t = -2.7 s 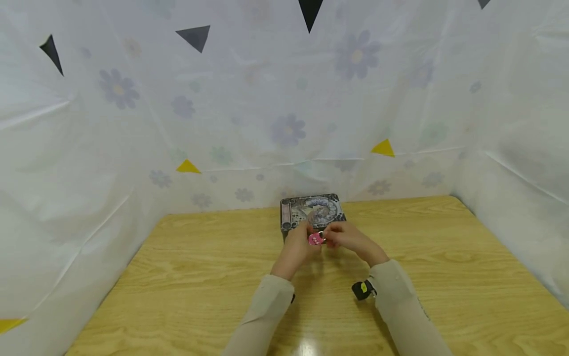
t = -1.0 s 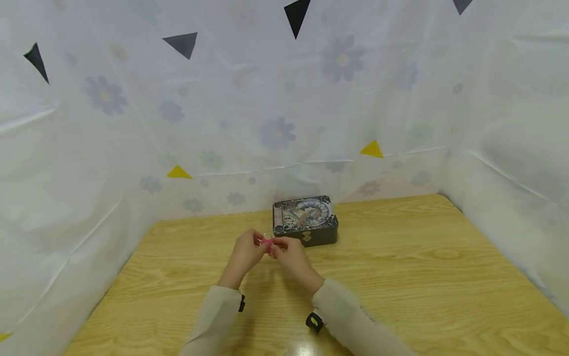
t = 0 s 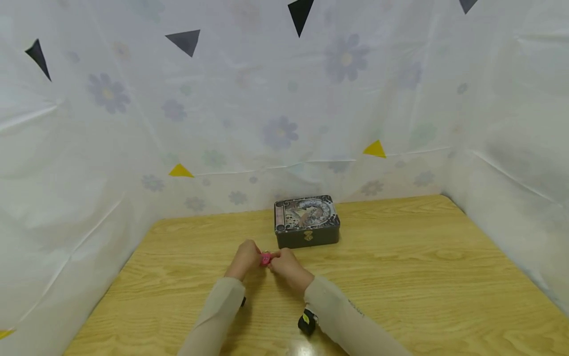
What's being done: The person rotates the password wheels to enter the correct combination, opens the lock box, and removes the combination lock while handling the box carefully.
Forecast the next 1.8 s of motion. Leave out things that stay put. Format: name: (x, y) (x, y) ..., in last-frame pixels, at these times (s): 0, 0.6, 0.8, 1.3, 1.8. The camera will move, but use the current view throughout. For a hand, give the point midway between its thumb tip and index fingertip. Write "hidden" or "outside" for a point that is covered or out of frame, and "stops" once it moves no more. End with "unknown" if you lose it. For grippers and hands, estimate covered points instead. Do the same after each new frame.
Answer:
left hand: (262, 261) (262, 260) (262, 260) (263, 252) (273, 230)
right hand: (271, 265) (271, 269) (271, 269) (277, 261) (338, 206)

